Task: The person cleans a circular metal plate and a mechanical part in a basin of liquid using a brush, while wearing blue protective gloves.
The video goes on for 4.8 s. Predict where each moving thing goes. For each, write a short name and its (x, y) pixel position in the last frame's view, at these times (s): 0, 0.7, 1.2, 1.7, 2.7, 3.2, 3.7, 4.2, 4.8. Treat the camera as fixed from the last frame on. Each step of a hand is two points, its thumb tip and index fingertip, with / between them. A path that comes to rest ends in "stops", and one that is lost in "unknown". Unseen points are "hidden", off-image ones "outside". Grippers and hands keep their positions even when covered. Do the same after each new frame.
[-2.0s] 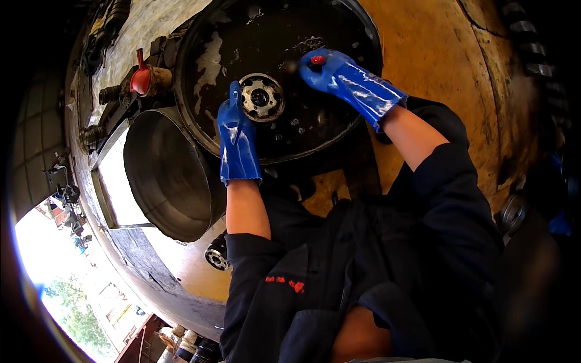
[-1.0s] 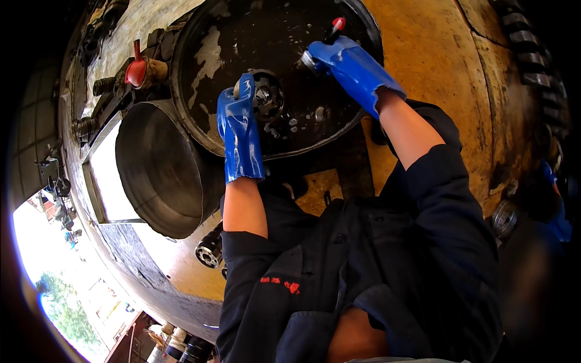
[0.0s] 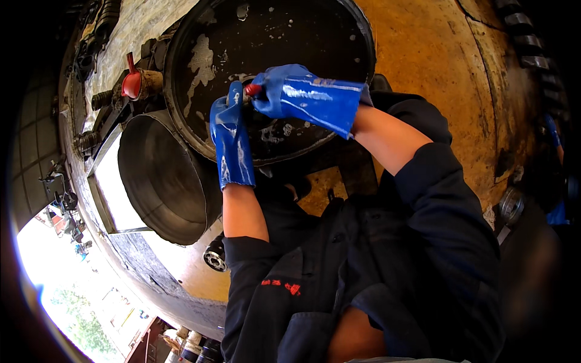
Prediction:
round metal plate with holes: (249, 103) (253, 114) (261, 119) (262, 117) (235, 118) (235, 112) (239, 108) (239, 112) (248, 113)
black brush with red tip: (251, 92) (276, 118) (274, 79) (268, 76) (266, 69) (278, 69) (282, 57) (274, 62) (275, 62)
left hand: (236, 88)/(240, 103) (236, 98)/(244, 105) (239, 124)/(235, 104) (226, 107)/(239, 103) (213, 111)/(224, 104) (210, 115)/(219, 108) (214, 113)/(222, 106) (245, 118)/(231, 110) (252, 129)/(234, 103)
right hand: (259, 102)/(266, 97) (281, 113)/(255, 115) (267, 90)/(277, 94) (259, 85)/(269, 94) (257, 79)/(266, 85) (263, 77)/(271, 81) (270, 63)/(273, 72) (267, 67)/(277, 79) (264, 73)/(273, 76)

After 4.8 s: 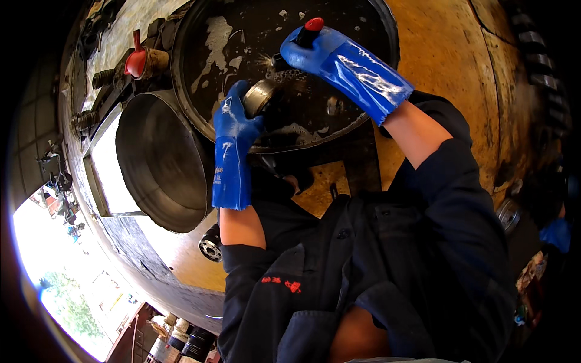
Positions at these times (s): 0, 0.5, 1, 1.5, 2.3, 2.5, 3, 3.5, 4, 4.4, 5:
round metal plate with holes: (260, 97) (259, 108) (254, 106) (245, 102) (258, 103) (254, 104) (254, 101) (256, 92) (243, 103) (251, 100) (248, 100)
black brush with red tip: (295, 47) (278, 69) (293, 79) (284, 88) (281, 66) (291, 47) (313, 43) (306, 43) (292, 69) (298, 47) (319, 46)
left hand: (263, 115)/(246, 86) (248, 120)/(239, 80) (237, 107)/(236, 98) (261, 107)/(254, 94) (268, 102)/(258, 87) (267, 121)/(248, 95) (250, 109)/(245, 86) (224, 88)/(246, 76) (216, 95)/(231, 86) (232, 103)/(229, 92) (214, 98)/(227, 91)
right hand: (283, 57)/(291, 61) (267, 81)/(281, 86) (288, 78)/(291, 93) (274, 81)/(274, 101) (263, 67)/(280, 79) (281, 50)/(299, 69) (305, 44)/(313, 59) (297, 47)/(288, 44) (294, 65)/(286, 63) (292, 61)/(282, 54) (306, 51)/(311, 63)

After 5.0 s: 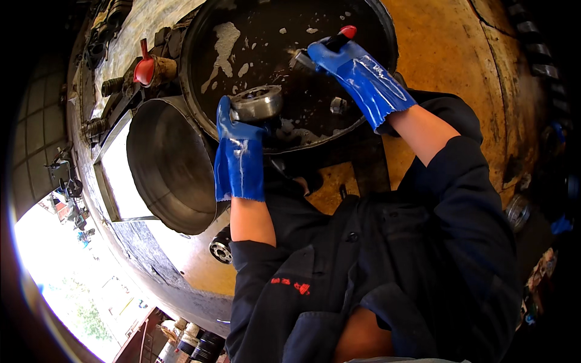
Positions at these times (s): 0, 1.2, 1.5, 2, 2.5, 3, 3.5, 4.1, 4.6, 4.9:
round metal plate with holes: (257, 103) (254, 110) (246, 117) (249, 117) (250, 116) (253, 116) (253, 114) (250, 114) (247, 116) (246, 110)
black brush with red tip: (322, 49) (305, 44) (271, 74) (268, 92) (288, 73) (262, 102) (305, 78) (267, 96) (290, 113) (278, 127)
left hand: (224, 102)/(237, 95) (210, 106)/(232, 97) (203, 111)/(222, 105) (214, 103)/(236, 98) (232, 104)/(240, 101) (245, 102)/(245, 103) (247, 102)/(243, 104) (246, 104)/(241, 107) (233, 103)/(238, 107) (235, 103)/(240, 108)
right hand: (310, 54)/(316, 65) (294, 52)/(299, 58) (262, 92)/(268, 91) (262, 99)/(271, 104) (289, 82)/(288, 77) (264, 108)/(265, 104) (298, 91)/(303, 96) (265, 108)/(270, 110) (296, 116)/(290, 108) (259, 132)/(257, 116)

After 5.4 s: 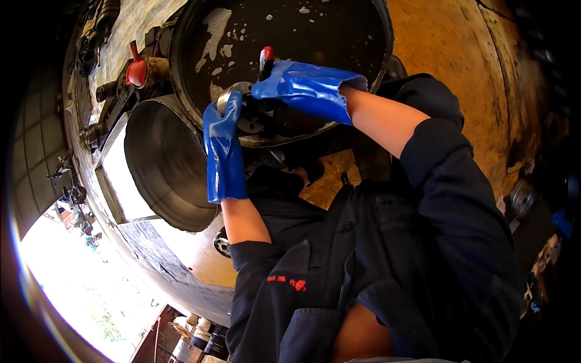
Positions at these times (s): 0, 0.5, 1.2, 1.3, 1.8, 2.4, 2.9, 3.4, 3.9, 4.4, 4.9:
black brush with red tip: (265, 80) (278, 74) (251, 103) (258, 108) (273, 116) (273, 76) (274, 80) (261, 83) (289, 70) (272, 82) (286, 69)
left hand: (237, 95)/(235, 99) (229, 96)/(232, 101) (240, 91)/(240, 93) (240, 87)/(240, 92) (225, 96)/(232, 97) (240, 93)/(237, 96) stops
right hand: (264, 94)/(268, 97) (285, 83)/(275, 88) (258, 107)/(264, 99) (267, 104)/(269, 93) (256, 122)/(247, 102) (270, 96)/(272, 95) (265, 97)/(270, 97) (266, 100)/(266, 94) (283, 81)/(292, 78) (270, 94)/(269, 90) (275, 84)/(284, 89)

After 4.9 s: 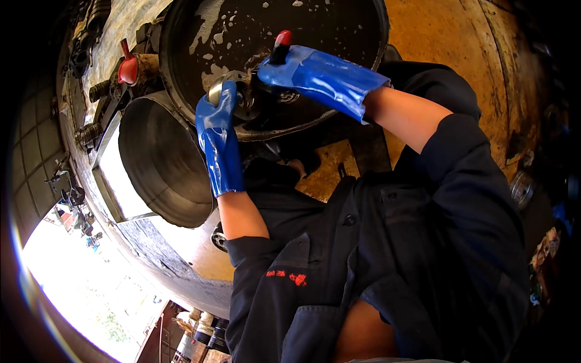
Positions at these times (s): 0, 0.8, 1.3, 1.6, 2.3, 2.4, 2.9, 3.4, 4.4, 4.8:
round metal plate with holes: (238, 95) (238, 93) (246, 88) (253, 88) (253, 87) (251, 93) (272, 86) (283, 97) (273, 91) (240, 97)
black brush with red tip: (273, 61) (280, 55) (272, 38) (271, 31) (270, 51) (256, 62) outside outside outside (285, 43)
left hand: (231, 85)/(228, 92) (239, 89)/(233, 86) (260, 97)/(238, 81) (254, 102)/(242, 78) (254, 90)/(253, 80) (253, 93)/(252, 85) (278, 94)/(280, 91) (283, 100)/(289, 93) (279, 105)/(284, 100) (234, 107)/(236, 93)
right hand: (262, 77)/(273, 82) (272, 62)/(278, 62) (260, 47)/(275, 53) (262, 46)/(272, 49) (266, 51)/(266, 55) (260, 74)/(266, 67) (262, 13)/(268, 17) (279, 4)/(282, 8) (269, 2)/(272, 8) (288, 47)/(289, 44)

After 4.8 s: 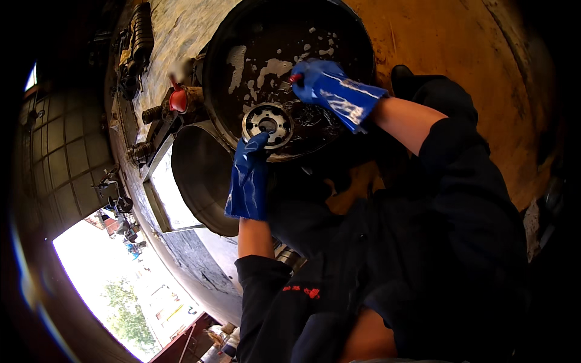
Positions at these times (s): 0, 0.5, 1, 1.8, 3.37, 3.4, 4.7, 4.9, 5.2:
round metal plate with holes: (267, 125) (258, 115) (257, 117) (258, 115) (248, 125) (247, 125) (248, 126) (250, 123) (247, 126)
black brush with red tip: (297, 80) (327, 101) (326, 99) (333, 92) (323, 98) (322, 98) (324, 96) (326, 93) (322, 97)
left hand: (261, 133)/(264, 122) (254, 124)/(258, 113) (251, 121)/(247, 111) (269, 123)/(261, 112) (234, 131)/(238, 121) stops
right hand: (299, 84)/(300, 81) (326, 101)/(319, 93) (326, 99)/(316, 94) (328, 94)/(318, 88) (329, 96)/(320, 86) (330, 96)/(322, 86) (325, 97)/(319, 86) stops

